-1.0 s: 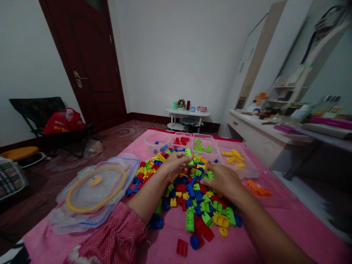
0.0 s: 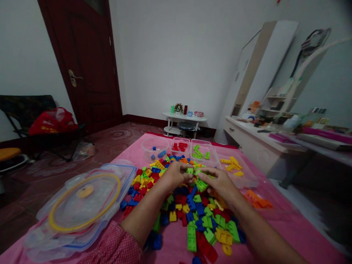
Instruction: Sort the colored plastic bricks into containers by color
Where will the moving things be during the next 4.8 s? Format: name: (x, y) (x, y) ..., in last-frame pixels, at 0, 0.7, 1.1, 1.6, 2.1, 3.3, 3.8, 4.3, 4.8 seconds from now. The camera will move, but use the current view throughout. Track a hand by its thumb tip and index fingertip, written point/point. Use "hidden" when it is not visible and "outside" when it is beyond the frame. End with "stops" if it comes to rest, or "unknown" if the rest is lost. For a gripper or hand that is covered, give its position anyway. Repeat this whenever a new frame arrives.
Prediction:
pile of mixed colored bricks: (184, 202) (184, 202) (186, 196) (180, 195) (182, 197) (171, 196) (175, 200) (173, 192) (177, 187)
handful of green bricks: (201, 182) (201, 161) (201, 153) stops
small green brick: (190, 172) (178, 157) (176, 156) (171, 153) hidden hidden hidden hidden hidden
handful of red bricks: hidden hidden hidden (181, 196) (187, 185) (178, 146) stops
left hand: (195, 177)/(198, 173) (185, 160)/(184, 159) (181, 157)/(181, 157) (178, 155)/(176, 153) (177, 171)/(184, 164) (124, 138)/(119, 135) stops
right hand: (198, 172)/(197, 170) (191, 163)/(190, 162) (179, 252)/(178, 250) (180, 197)/(177, 194) (184, 190)/(181, 185) (141, 174)/(138, 169) (165, 177)/(165, 178) (135, 186)/(144, 182) (123, 207)/(130, 194)

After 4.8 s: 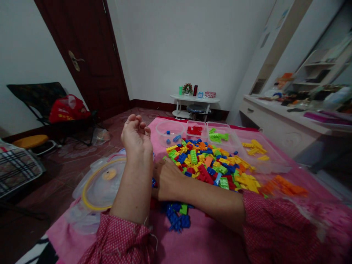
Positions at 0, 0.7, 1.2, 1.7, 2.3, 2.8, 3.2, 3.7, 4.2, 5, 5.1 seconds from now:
pile of mixed colored bricks: (201, 172) (206, 172) (206, 174) (212, 177) (209, 179) (215, 180) (216, 181) (214, 182) stops
left hand: (141, 123)/(133, 117) (141, 119)/(135, 115) (141, 119)/(136, 114) (130, 103)/(126, 93) (156, 119)/(157, 115) (179, 172)/(181, 168) (191, 161)/(191, 160) (201, 166)/(200, 160) (197, 139)/(195, 141) (207, 126)/(217, 140) (208, 126)/(219, 139)
right hand: (149, 190)/(153, 178) (156, 207)/(156, 200) (166, 187)/(168, 179) (177, 216)/(169, 200) (158, 213)/(156, 210) (195, 177)/(194, 180) (201, 177)/(197, 175) (223, 150)/(219, 152) (211, 165)/(206, 161) (213, 142)/(208, 137) (215, 141)/(210, 136)

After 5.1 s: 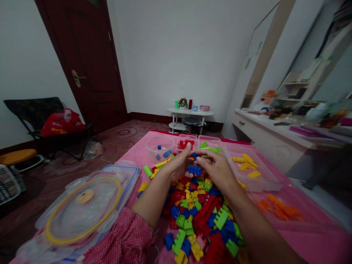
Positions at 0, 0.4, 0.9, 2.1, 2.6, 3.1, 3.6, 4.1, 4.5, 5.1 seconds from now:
few blue bricks: (195, 169) (188, 155) hidden (166, 154) stops
long green brick: hidden hidden hidden (200, 154) (213, 152) (215, 148) hidden hidden hidden hidden
green brick: hidden hidden hidden hidden hidden hidden hidden (214, 187) (205, 168) (213, 151)
left hand: (191, 144)/(204, 156) (192, 150)/(191, 150) (172, 136)/(172, 132) (198, 152)/(199, 150) (198, 153)/(200, 156) (202, 165)/(205, 168) (222, 196)/(224, 190) (198, 181)/(202, 180) (198, 169)/(203, 164) (197, 176)/(197, 170)
right hand: (197, 159)/(194, 153) (204, 155)/(202, 151) (212, 151)/(210, 148) (206, 155)/(202, 152) (216, 150)/(218, 153) (214, 144)/(218, 145) (229, 184)/(224, 183) (215, 192)/(209, 185) (206, 165)/(203, 161) (212, 145)/(214, 144)

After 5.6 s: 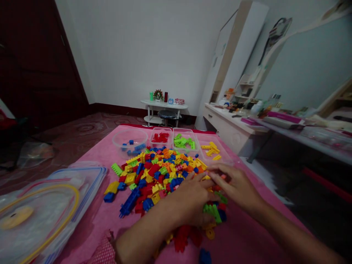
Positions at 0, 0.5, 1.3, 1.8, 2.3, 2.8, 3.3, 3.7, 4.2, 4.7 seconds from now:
pile of mixed colored bricks: (168, 187) (168, 187) (166, 198) (169, 194) stops
few yellow bricks: hidden hidden hidden hidden (168, 166) (175, 161) (215, 145) (212, 149) (212, 149) hidden
left hand: (215, 221)/(222, 202) (208, 213)/(211, 200) (161, 161)/(164, 160) (165, 153)/(165, 155) (164, 145)/(161, 155) (178, 145)/(177, 144) (160, 142)/(159, 145) (142, 155)/(146, 151) (152, 149)/(153, 148) (158, 148)/(163, 147)
right hand: (212, 174)/(206, 170) (218, 224)/(209, 194) (162, 176)/(163, 160) (170, 164)/(170, 162) (167, 167)/(167, 166) (177, 153)/(173, 150) (210, 147)/(212, 139) (194, 163)/(186, 155) (189, 163)/(182, 158) (184, 166)/(178, 163)

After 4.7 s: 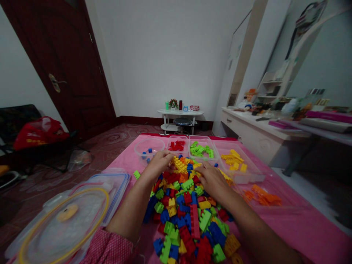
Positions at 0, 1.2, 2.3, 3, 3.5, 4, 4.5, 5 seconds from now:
few yellow bricks: (180, 165) (236, 155) (234, 157) hidden hidden hidden hidden hidden
left hand: (175, 157)/(179, 157) (186, 166)/(188, 163) (186, 163)/(185, 167) (181, 155)/(183, 158) (185, 169)/(179, 173) (168, 188)/(168, 181) (163, 187)/(165, 181) (184, 171)/(182, 168)
right hand: (202, 177)/(196, 173) (235, 156)/(237, 146) (200, 181)/(192, 172) (202, 177)/(195, 172) (201, 186)/(192, 177) (201, 187)/(194, 180) (201, 189)/(191, 181) (196, 180)/(193, 172)

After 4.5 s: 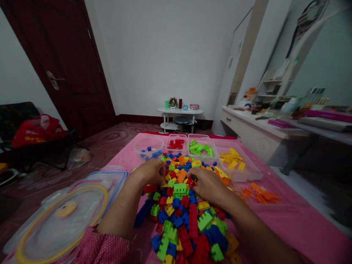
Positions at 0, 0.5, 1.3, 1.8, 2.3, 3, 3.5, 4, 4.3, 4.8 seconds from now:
few red bricks: hidden (185, 175) (188, 172) (188, 168) (191, 172) (178, 144) stops
left hand: (162, 184)/(164, 178) (182, 168)/(181, 166) (198, 169)/(196, 153) (195, 171)/(194, 158) (195, 178)/(195, 158) (180, 139)/(176, 133) (178, 169)/(182, 166) (148, 211)/(151, 202) (154, 194)/(159, 185) (187, 154)/(185, 151)
right hand: (199, 186)/(189, 179) (194, 178)/(192, 170) (195, 167)/(195, 165) (194, 164)/(190, 162) (195, 163)/(195, 158) (199, 167)/(195, 166) (194, 180)/(183, 168) (191, 175)/(185, 170) (198, 192)/(187, 187) (199, 201)/(188, 195)

